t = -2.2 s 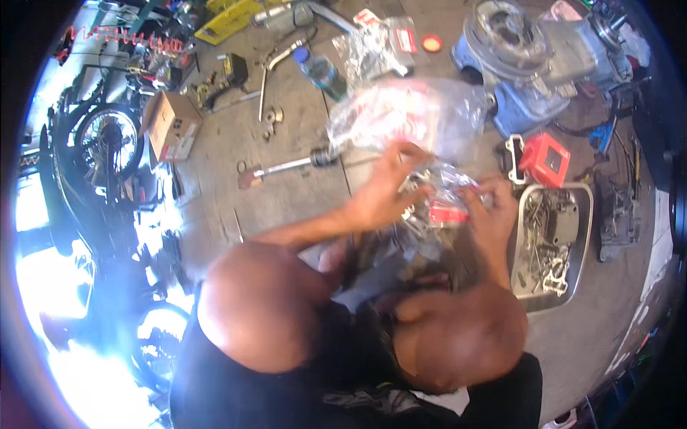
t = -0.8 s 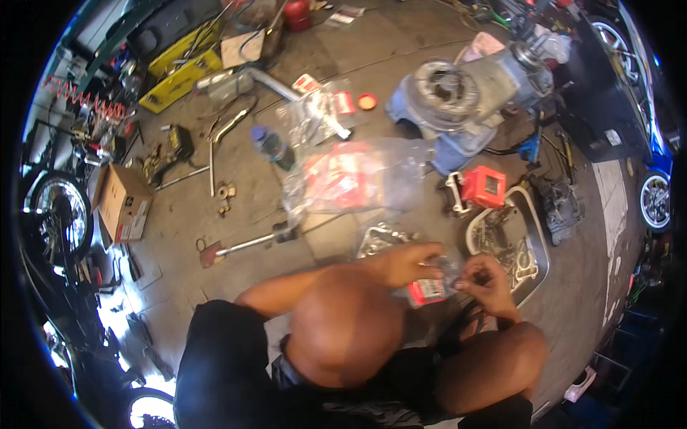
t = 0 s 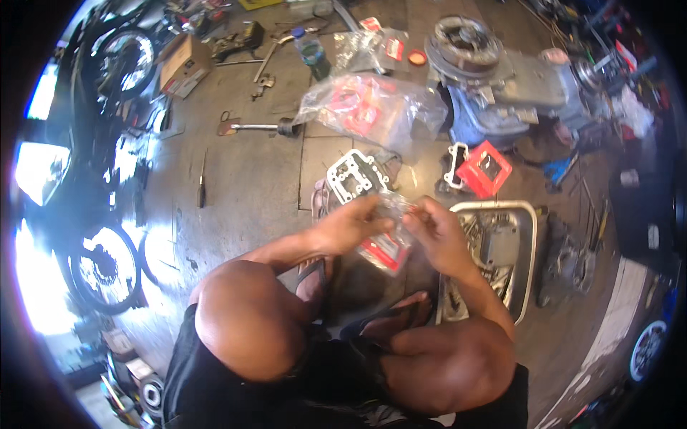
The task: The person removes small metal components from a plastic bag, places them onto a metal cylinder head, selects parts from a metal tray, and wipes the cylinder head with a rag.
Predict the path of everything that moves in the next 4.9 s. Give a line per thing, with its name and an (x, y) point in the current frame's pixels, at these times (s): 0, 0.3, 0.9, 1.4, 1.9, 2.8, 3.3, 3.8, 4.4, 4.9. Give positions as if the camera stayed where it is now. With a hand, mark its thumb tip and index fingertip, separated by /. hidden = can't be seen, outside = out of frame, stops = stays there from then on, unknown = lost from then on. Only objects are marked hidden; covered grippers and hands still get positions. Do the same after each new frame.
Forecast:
small clear plastic parts bag with red label: (388, 238) (379, 263) (325, 191) (354, 193) (377, 240) (386, 257) (378, 242) (373, 249) (377, 262) (388, 230)
metal cylinder head: (356, 178) (356, 178) (373, 185) (400, 200) (392, 191) stops
left hand: (394, 222)/(393, 216) (392, 238)/(394, 234) (341, 174)/(355, 169) (373, 175)/(384, 175) (379, 221)/(388, 203) (379, 237)/(384, 227) (333, 308)/(349, 291) (335, 336)/(338, 312) (292, 308)/(319, 316) (371, 209)/(385, 204)
right hand: (403, 214)/(404, 215) (436, 262)/(442, 260) (454, 268)/(453, 240) (453, 257)/(461, 240) (380, 252)/(392, 230) (394, 243)/(399, 236) (413, 329)/(448, 297) (415, 362)/(445, 335) (390, 354)/(411, 327) (396, 246)/(408, 225)

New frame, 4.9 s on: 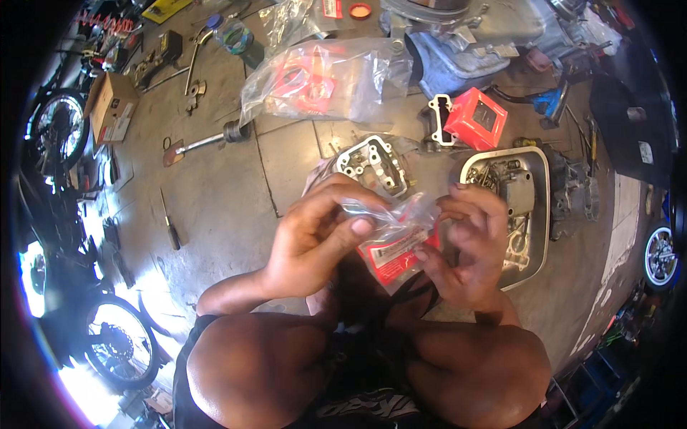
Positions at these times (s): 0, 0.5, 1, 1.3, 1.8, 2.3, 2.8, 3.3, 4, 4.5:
small clear plastic parts bag with red label: (397, 241) (383, 230) (371, 238) (375, 260) (377, 255) (372, 257) (367, 252) (361, 251) (337, 230) (336, 231)
left hand: (367, 222)/(382, 208) (370, 207)/(385, 192) (358, 209)/(358, 202) (363, 231)/(359, 228) (363, 236)/(360, 230) (367, 238)/(363, 232) (367, 236)/(361, 224) (359, 237)/(358, 223) (328, 215)/(328, 203) (325, 213)/(325, 200)
right hand: (410, 252)/(423, 230) (408, 226)/(404, 202) (395, 235)/(389, 216) (381, 250)/(380, 238) (381, 243)/(380, 234) (376, 243)/(376, 234) (375, 242)/(379, 232) (378, 238)/(383, 228) (379, 197)/(386, 192) (379, 199)/(387, 191)

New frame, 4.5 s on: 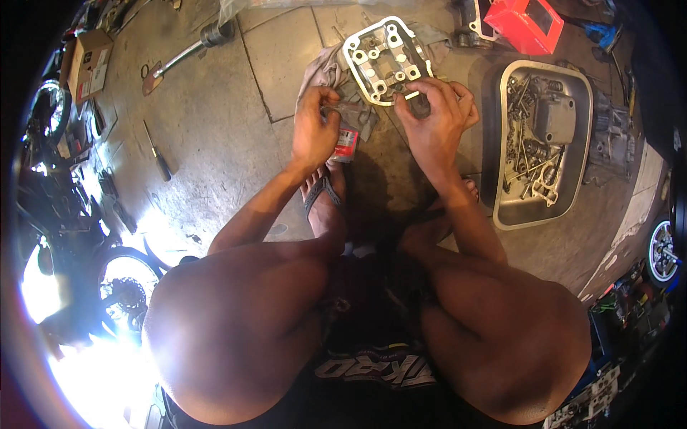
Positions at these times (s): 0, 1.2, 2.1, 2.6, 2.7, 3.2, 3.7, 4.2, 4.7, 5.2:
small clear plastic parts bag with red label: (345, 136) (329, 128) (329, 128) (328, 130) (331, 131) (346, 139) (356, 161) (364, 189) (457, 255) (396, 277)
left hand: (331, 114)/(332, 99) (365, 45)/(365, 37) (366, 44)/(367, 39) (311, 106)/(296, 92) (326, 120)/(306, 104) (340, 150)/(330, 126) (346, 154)/(350, 136) (370, 167)/(369, 150) (408, 247)/(425, 239) (366, 318)/(391, 310)
right hand: (401, 99)/(411, 89) (399, 96)/(408, 92) (397, 96)/(406, 91) (415, 129)/(420, 115) (418, 131)/(423, 118) (381, 144)/(385, 130) (383, 175)/(381, 167) (410, 146)/(411, 119) (479, 239)/(477, 215) (483, 263)/(481, 234)

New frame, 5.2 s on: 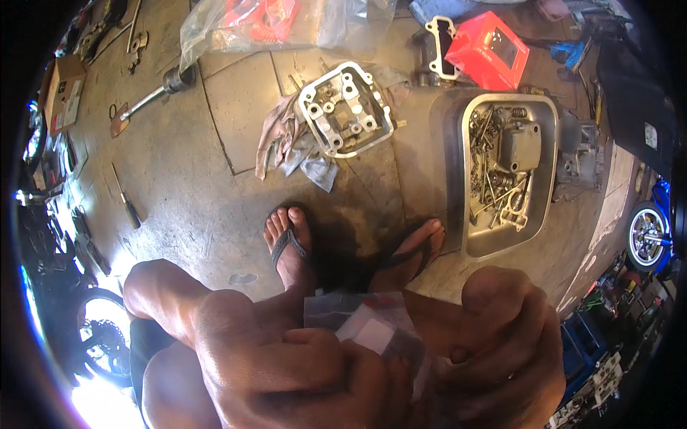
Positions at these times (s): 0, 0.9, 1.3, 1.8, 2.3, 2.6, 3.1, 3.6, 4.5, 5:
small clear plastic parts bag with red label: (365, 332) (377, 332) (379, 234) (366, 227) (374, 229) (381, 229) (390, 216) (372, 216) (371, 212) (372, 209)
left hand: (339, 374)/(360, 368) (358, 302)/(359, 287) (364, 197)/(363, 189) (363, 179)/(368, 177) (369, 188)/(374, 183) (365, 205)/(368, 188) (307, 124)/(313, 112) (334, 98)/(341, 86) stops
right hand: (446, 320)/(443, 295) (419, 326)/(409, 309) (399, 219)/(407, 181) (388, 203)/(400, 174) (378, 196)/(394, 166) (377, 200)/(390, 171) (385, 201)/(394, 181) (372, 208)/(377, 193) (372, 203)/(373, 189) (374, 201)/(374, 188)

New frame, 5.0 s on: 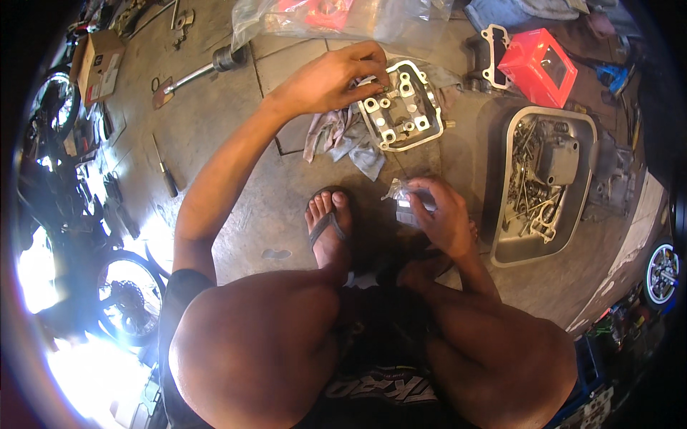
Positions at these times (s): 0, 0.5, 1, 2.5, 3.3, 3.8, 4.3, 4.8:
metal cylinder head: (401, 106) (401, 106) (400, 107) (400, 154) (414, 232) (410, 251) (414, 252) (409, 256)
left hand: (378, 92)/(384, 84) (374, 93)/(383, 84) (373, 93)/(387, 80) (386, 190)/(361, 112) (386, 275)/(391, 228) (378, 282)/(374, 252) (375, 275)/(376, 249) (375, 254)/(364, 270)
right hand: (412, 196)/(413, 183) (413, 192)/(414, 181) (404, 194)/(405, 176) (425, 198)/(416, 156) (501, 229)/(459, 161) (479, 224)/(441, 169) (477, 240)/(451, 182) (463, 263)/(458, 196)

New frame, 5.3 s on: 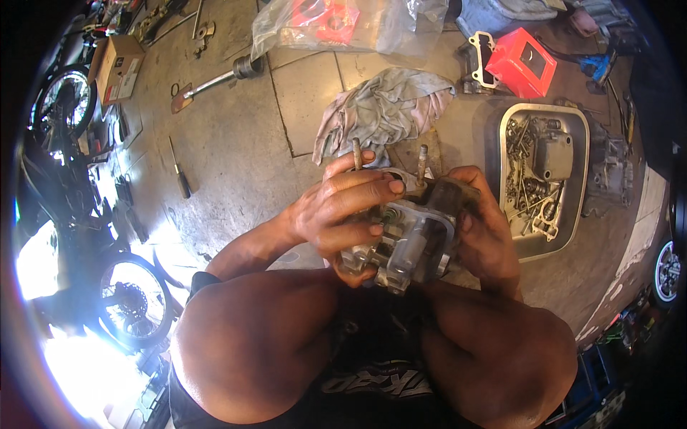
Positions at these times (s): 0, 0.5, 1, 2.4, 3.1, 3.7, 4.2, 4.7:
metal cylinder head: (410, 225) (395, 201) (345, 119) (259, 107) (293, 107) (354, 99) (400, 120) (391, 121)
gray and pink rag: (383, 109) (383, 109) (383, 109) (436, 125) (418, 123) (439, 101) stops
left hand: (379, 241)/(371, 230) (377, 237)/(364, 188) (344, 145)/(307, 91) (235, 130)/(206, 98) (273, 133)/(236, 92) (353, 129)/(309, 77) (392, 143)/(389, 94) (342, 118)/(339, 108)
right hand: (458, 217)/(444, 176) (454, 167)/(434, 152) (428, 178)/(430, 167) (389, 158)/(389, 135) (418, 149)/(419, 132) (413, 121)/(417, 99) (454, 150)/(454, 142) (448, 154)/(455, 140)

